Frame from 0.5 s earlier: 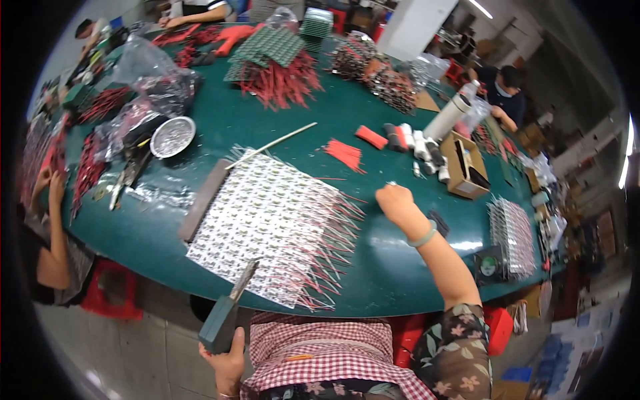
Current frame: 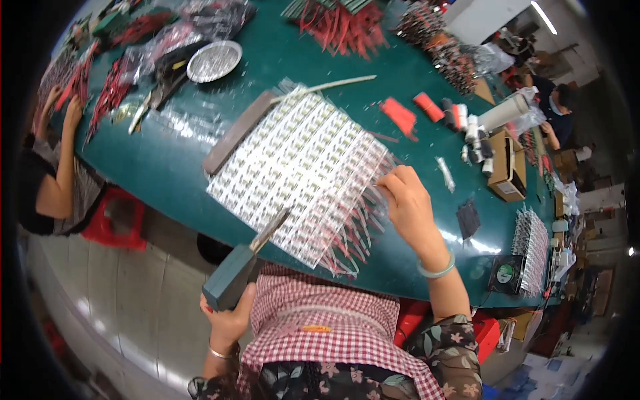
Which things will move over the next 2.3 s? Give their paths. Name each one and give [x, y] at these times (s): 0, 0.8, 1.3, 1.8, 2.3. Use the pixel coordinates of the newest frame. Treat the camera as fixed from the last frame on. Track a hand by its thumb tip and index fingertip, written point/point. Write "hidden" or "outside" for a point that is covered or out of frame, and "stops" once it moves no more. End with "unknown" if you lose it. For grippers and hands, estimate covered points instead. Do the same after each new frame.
soldering iron with dark green handle: [240, 265] [245, 279] [249, 282] [244, 286] [250, 283]
left hand: [251, 288]/[239, 276] [255, 298]/[246, 289] stops
right hand: [387, 188]/[383, 185] [313, 240]/[305, 231] [314, 244]/[303, 233] unknown

